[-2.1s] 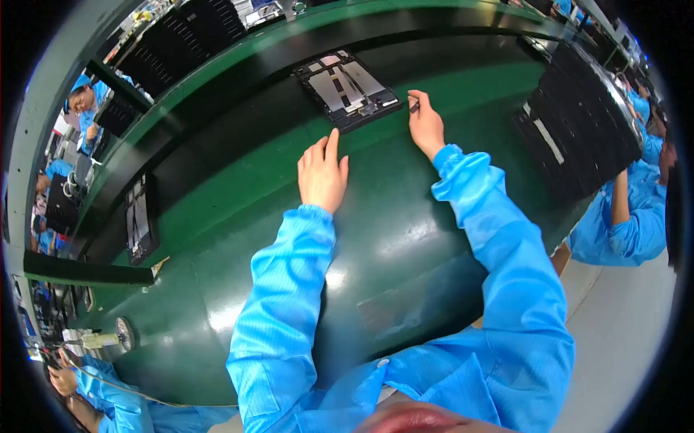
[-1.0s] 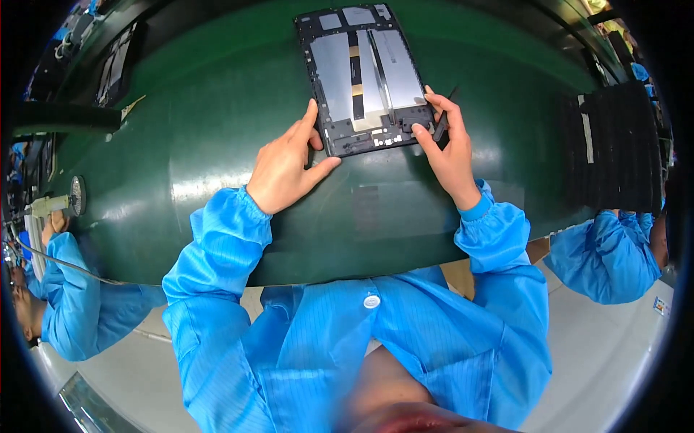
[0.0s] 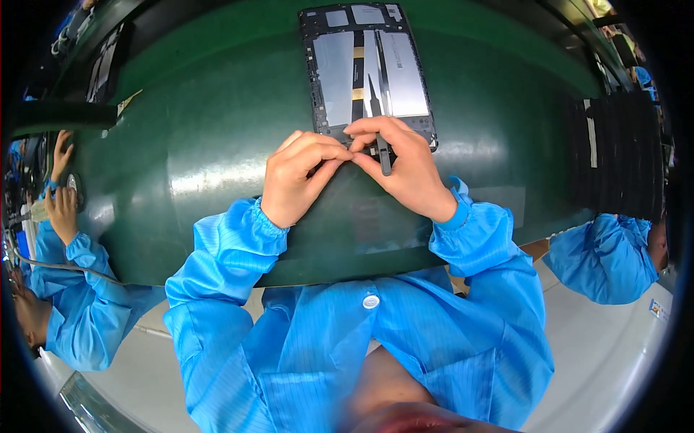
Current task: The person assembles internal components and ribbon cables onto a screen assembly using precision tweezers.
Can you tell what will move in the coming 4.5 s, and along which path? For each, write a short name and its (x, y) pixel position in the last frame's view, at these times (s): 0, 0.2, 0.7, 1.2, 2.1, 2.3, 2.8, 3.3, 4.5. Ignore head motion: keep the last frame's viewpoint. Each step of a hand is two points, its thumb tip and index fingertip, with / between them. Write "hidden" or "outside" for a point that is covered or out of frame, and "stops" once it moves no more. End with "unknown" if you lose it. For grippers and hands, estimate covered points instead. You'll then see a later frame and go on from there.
black precision tweezers: (380, 132) (381, 133) (377, 132) (375, 131) (365, 129) (372, 127) (390, 133) (411, 150) (414, 151)
left hand: (339, 160)/(343, 151) (337, 156)/(337, 143) (335, 155)/(333, 140) (331, 162)/(328, 150) (309, 176)/(329, 158) (307, 178)/(330, 156) (314, 177)/(339, 154) (321, 173)/(339, 157) (315, 176)/(338, 155)
right hand: (355, 161)/(346, 130) (354, 155)/(349, 128) (349, 151)/(346, 124) (350, 153)/(343, 127) (350, 154)/(334, 125) (348, 154)/(340, 125) (361, 152)/(353, 128) (382, 153)/(374, 134) (391, 149)/(381, 137)

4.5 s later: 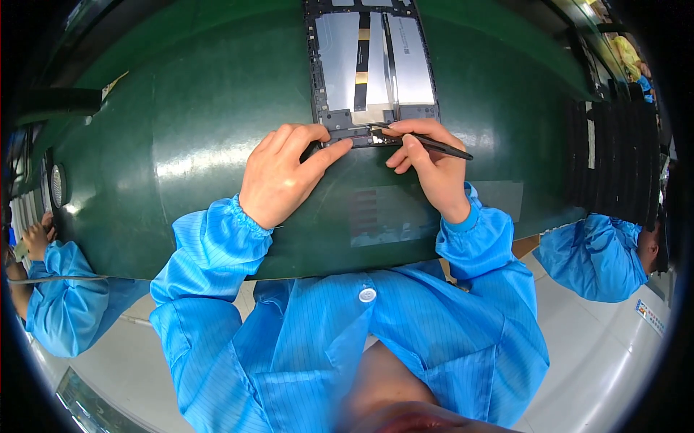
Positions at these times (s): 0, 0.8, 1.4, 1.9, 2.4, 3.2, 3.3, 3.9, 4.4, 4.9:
black precision tweezers: (425, 142) (422, 149) (405, 165) (410, 140) (426, 178) (402, 205) (402, 205) (409, 103) (379, 91) (384, 96)
small dark tape strip: hidden hidden hidden hidden hidden (363, 213) (363, 213) (363, 149) (349, 144) (352, 148)
left hand: (319, 164)/(344, 143) (319, 164)/(345, 144) (314, 167)/(341, 150) (313, 167)/(340, 147) (331, 228)/(355, 222) (338, 245)/(363, 240) (338, 245)/(363, 240) (331, 192)/(348, 176) (315, 163)/(332, 149) unknown
right hand: (401, 138)/(391, 125) (396, 147)/(383, 133) (384, 162)/(370, 144) (396, 137)/(377, 139) (405, 181)/(398, 175) (379, 218)/(388, 210) (378, 217)/(386, 210) (393, 95)/(393, 97) (359, 88)/(361, 94) (363, 94)/(367, 98)

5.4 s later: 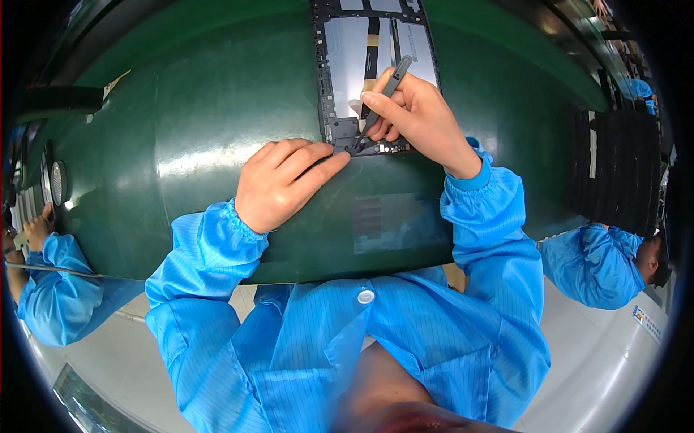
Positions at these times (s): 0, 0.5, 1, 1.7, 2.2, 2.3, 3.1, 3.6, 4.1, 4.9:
tablet screen assembly: (376, 65) (376, 65) (376, 65) (376, 65) (376, 65) (376, 65) (376, 65) (376, 65) (376, 65) (433, 31)
black precision tweezers: (384, 101) (415, 110) (418, 109) (417, 107) (419, 111) (417, 111) (421, 103) (416, 102) (416, 108) (468, 95)
left hand: (316, 174)/(341, 156) (317, 177)/(346, 154) (320, 173)/(350, 154) (318, 174)/(355, 150) (323, 173)/(361, 151) (326, 173)/(362, 152) (332, 169)/(363, 153) (329, 164)/(362, 148) (306, 171)/(339, 156) (352, 127)/(373, 94)
right hand: (362, 97)/(367, 101) (402, 105)/(404, 106) (401, 105)/(406, 109) (399, 103)/(406, 108) (401, 107)/(407, 111) (400, 108)/(406, 112) (400, 100)/(406, 109) (398, 97)/(401, 105) (396, 104)/(404, 114) (465, 84)/(448, 69)

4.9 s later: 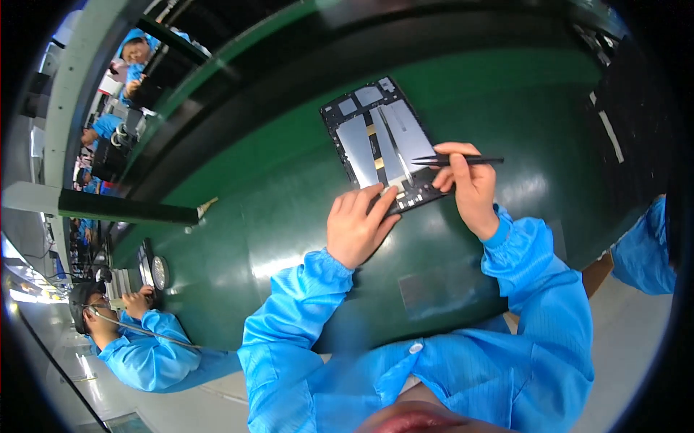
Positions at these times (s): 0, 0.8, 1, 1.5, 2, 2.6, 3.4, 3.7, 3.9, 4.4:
tablet screen assembly: (383, 144) (300, 85) stops
black precision tweezers: (458, 160) (416, 174) (417, 177) (419, 175) (421, 175) (427, 174) (432, 179) (432, 191) (434, 191) (437, 186)
left hand: (390, 218)/(393, 189) (397, 223)/(397, 189) (401, 256)/(408, 225) (401, 250)/(409, 222) (403, 250)/(412, 222) (391, 243)/(414, 236) (409, 235)/(420, 209) (413, 234)/(425, 207) stops
right hand: (450, 154)/(435, 147) (403, 196)/(399, 172) (406, 198)/(402, 174) (407, 198)/(402, 174) (410, 197)/(405, 173) (415, 196)/(411, 171) (422, 204)/(415, 178) (426, 211)/(420, 195) stops

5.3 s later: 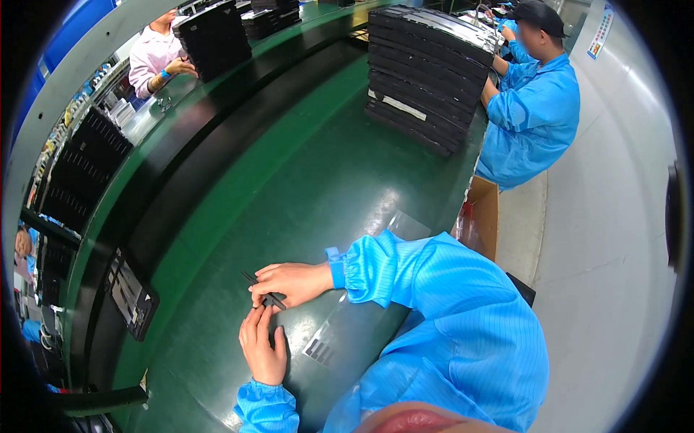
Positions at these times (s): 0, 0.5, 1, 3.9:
black precision tweezers: (265, 291) (268, 290) (270, 287) (280, 279)
right hand: (274, 314)/(262, 302) (277, 313)/(265, 300) (278, 311)/(267, 299) (287, 302)/(274, 290)

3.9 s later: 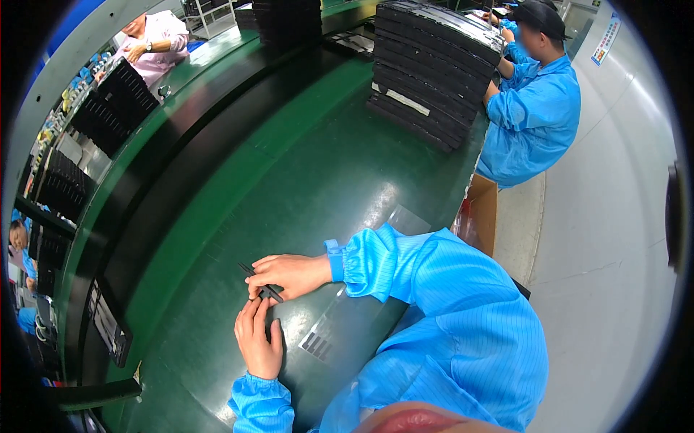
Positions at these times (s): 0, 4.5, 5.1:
black precision tweezers: (264, 285) (268, 286) (278, 275)
right hand: (270, 308)/(257, 296) (274, 302)/(257, 293) (280, 294)/(263, 286)

